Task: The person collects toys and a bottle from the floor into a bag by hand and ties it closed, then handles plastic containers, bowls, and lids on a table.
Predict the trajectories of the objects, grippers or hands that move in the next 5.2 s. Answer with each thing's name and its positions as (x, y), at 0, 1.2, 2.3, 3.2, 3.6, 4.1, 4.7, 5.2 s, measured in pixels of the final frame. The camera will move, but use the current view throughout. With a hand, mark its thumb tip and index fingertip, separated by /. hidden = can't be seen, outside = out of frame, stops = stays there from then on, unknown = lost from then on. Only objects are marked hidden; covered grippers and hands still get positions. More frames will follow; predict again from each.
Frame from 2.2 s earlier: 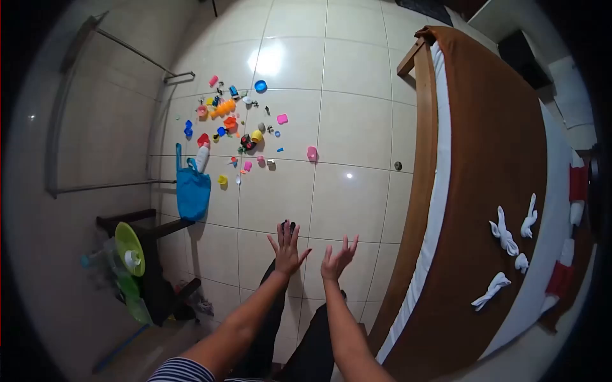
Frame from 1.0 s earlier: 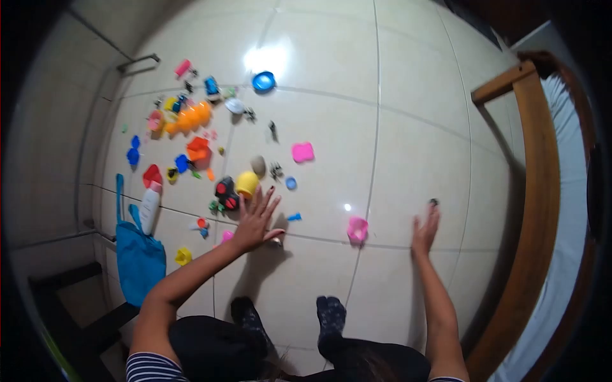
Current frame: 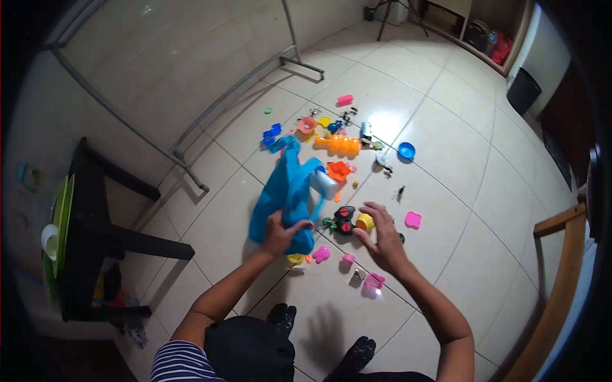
blue fabric tote bag: (285, 201) (359, 238) (354, 253) (361, 246) (354, 247) (359, 241) (386, 227) (400, 228)
left hand: (309, 224)/(298, 214) (359, 243)/(352, 226) (353, 209)/(356, 209) (332, 243)/(346, 215) (335, 215)/(340, 210) (337, 207)/(342, 205) (389, 280)/(378, 202) (260, 230)/(279, 215)
right hand: (355, 233)/(363, 211) (366, 262)/(364, 260) (372, 250)/(375, 233) (414, 235)/(420, 225) (377, 273)/(376, 257) (343, 272)/(355, 262) (405, 252)/(416, 242) (484, 231)/(484, 226)

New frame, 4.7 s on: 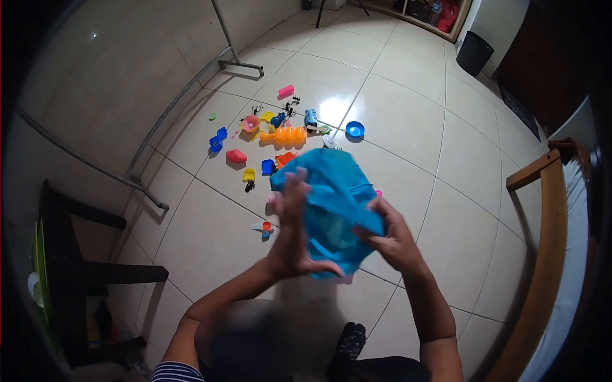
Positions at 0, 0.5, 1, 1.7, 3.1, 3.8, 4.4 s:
blue fabric tote bag: (330, 210) (354, 208) (343, 232) (324, 245) (236, 203) (199, 229) (216, 222)
left hand: (344, 265)/(309, 185) (217, 237)/(232, 219) (319, 195)/(331, 197) (304, 215)/(290, 193) (225, 219)/(224, 209) (182, 238)/(177, 235) (226, 254)/(219, 215)
right hand: (355, 232)/(367, 220) (447, 194)/(446, 190) (435, 181)/(451, 161) (344, 236)/(341, 234) (265, 167)/(263, 154) (217, 231)/(209, 223) (249, 221)/(227, 212)

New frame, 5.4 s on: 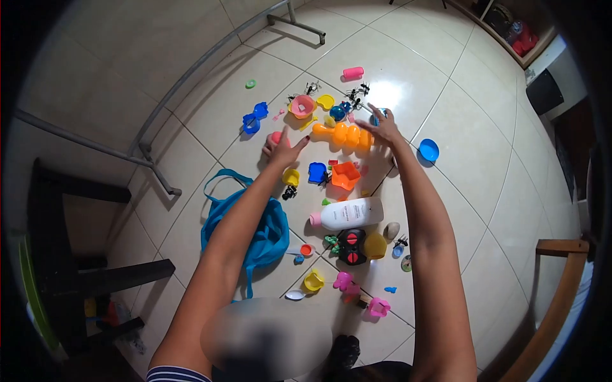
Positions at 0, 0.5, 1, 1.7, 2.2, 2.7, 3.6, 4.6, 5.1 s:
blue fabric tote bag: (251, 229) (251, 229) (251, 229) (251, 229) (251, 229) (251, 229) (251, 229) (221, 207) (244, 209)
white bottle with pink cap: (348, 213) (348, 213) (348, 213) (348, 213) (352, 213) (335, 226) (215, 206) (281, 316) (281, 316)
orange ribbed toy: (346, 136) (319, 155) (233, 233) (210, 229) stops
black and red toy remote: (352, 246) (352, 246) (352, 246) (352, 246) (352, 250) (334, 271) (233, 243) (265, 276) (265, 276)
yellow corn-shaped cup: (375, 245) (375, 245) (375, 245) (375, 245) (370, 245) (347, 256) (215, 216) (193, 239) (177, 257)
orange-red star-shaped mold: (344, 175) (344, 175) (344, 175) (344, 175) (330, 210) (306, 245) hidden (181, 303) (181, 303)
left hand: (310, 145)/(284, 128) (326, 158)/(314, 148) (229, 232)/(224, 221) (295, 238)/(289, 203) (339, 247)/(338, 202) (333, 263)/(318, 229) (213, 226)/(216, 221) (200, 219)/(192, 210) (236, 236)/(232, 236)
right hand: (357, 120)/(371, 106) (326, 169)/(333, 158) (235, 233)/(239, 227) (387, 211)/(400, 207) (349, 249)/(379, 223) (340, 265)/(353, 237) (238, 221)/(236, 189) (259, 211)/(261, 192) (248, 233)/(267, 213)

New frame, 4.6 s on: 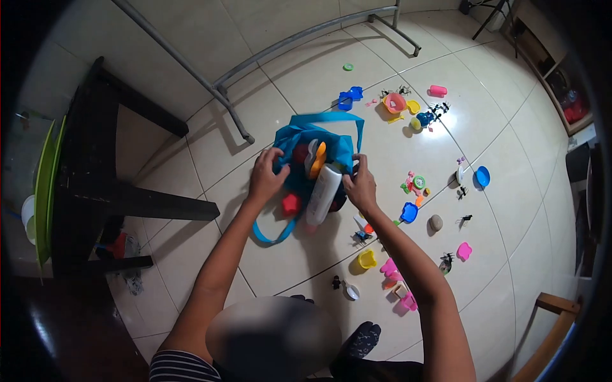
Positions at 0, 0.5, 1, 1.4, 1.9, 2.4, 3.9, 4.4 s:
blue fabric tote bag: (311, 162) (324, 173) (316, 179) (315, 172) stops
black and red toy remote: (337, 202) (337, 202) (337, 202) (337, 202) (335, 237) (366, 243) (295, 168) hidden
yellow toy pot: (367, 259) (367, 259) (367, 259) (367, 259) (367, 259) hidden (376, 257) (372, 244)
orange-red star-shaped mold: (291, 203) (291, 203) (291, 203) (291, 203) (319, 229) hidden hidden hidden
small yellow mold: (369, 211) (369, 211) (369, 211) (369, 211) (353, 225) (381, 247) hidden hidden
left hand: (286, 168)/(281, 156) (309, 196)/(301, 196) (282, 175)/(276, 165) (255, 197)/(244, 191) (326, 257)/(313, 234) (365, 260)/(366, 250) (375, 271)/(384, 243) (377, 254)/(372, 231)
right hand: (348, 177)/(355, 161) (328, 196)/(347, 183) (358, 170)/(363, 167) (371, 187)/(383, 177) (340, 252)/(340, 225) (363, 254)/(374, 237) (397, 256)/(405, 241) (387, 238)/(380, 230)

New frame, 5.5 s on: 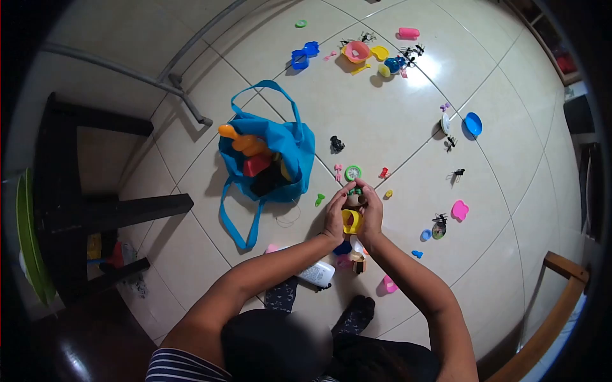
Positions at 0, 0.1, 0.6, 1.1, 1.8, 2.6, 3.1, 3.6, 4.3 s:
blue fabric tote bag: (268, 158) (268, 158) (268, 158) (266, 151) (278, 165) stops
yellow toy pot: (351, 222) (340, 225) (268, 164) (268, 164) hidden hidden hidden hidden hidden
blue square mold: (342, 247) (342, 247) (342, 247) (342, 247) (342, 247) (343, 248) (353, 242) (364, 235) (364, 235)
white toy spoon: (355, 247) (355, 247) (355, 247) (355, 247) (355, 247) (358, 242) (369, 196) (385, 182) (368, 198)
pink butterfly-shaped mold: hidden hidden (354, 227) (354, 227) (354, 227) (357, 224) (375, 183) (375, 193) (355, 202)
left hand: (341, 195)/(351, 183) (327, 199)/(339, 187) (211, 151)/(200, 141) (239, 129)/(236, 130) (321, 264)/(331, 249) (347, 262)/(359, 221) (378, 205)/(371, 170) (373, 181)/(381, 168) (352, 188)/(364, 184)
right hand: (368, 188)/(357, 180) (353, 189)/(342, 183) (287, 122)/(301, 107) (291, 150)/(294, 155) (347, 170)/(352, 148) (349, 270)/(361, 231) (364, 206)/(375, 168) (394, 178)/(385, 166) (376, 196)/(365, 191)

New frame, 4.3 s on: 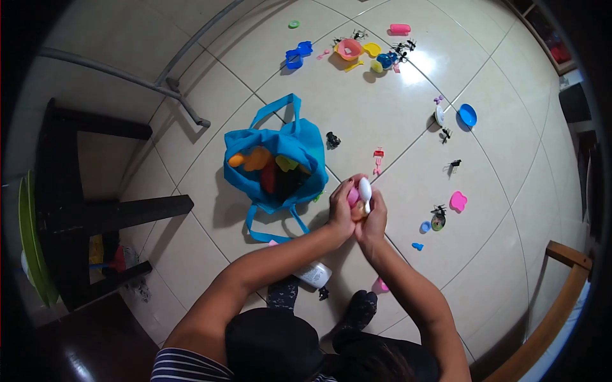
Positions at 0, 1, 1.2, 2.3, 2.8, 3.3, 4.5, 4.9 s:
white bottle with pink cap: (311, 272) (301, 252) (300, 238) (269, 167) stops
pink flower-shaped mold: (382, 285) (382, 285) (382, 285) (382, 285) (410, 283) (434, 236) (434, 236) (417, 239)
flat pink clover-shaped lid: (458, 201) (458, 201) (458, 201) (458, 201) (458, 201) (460, 201) (416, 204) (409, 212)
green toy wheel: (374, 221) (374, 221) (374, 221) (374, 221) (374, 221) (374, 221) (391, 209) hidden
left hand: (349, 181)/(360, 177) (274, 218)/(270, 208) (250, 198)/(229, 194) (342, 263)/(362, 250) (364, 258)/(394, 221) (401, 229)/(416, 187) (407, 200)/(414, 186) (407, 200)/(412, 192)
right hand: (374, 189)/(362, 184) (315, 272)/(321, 253) (308, 258)/(317, 239) (324, 293)/(322, 287) (393, 281)/(412, 266) (465, 198)/(474, 189) (443, 226)/(452, 214) (428, 214)/(426, 200)

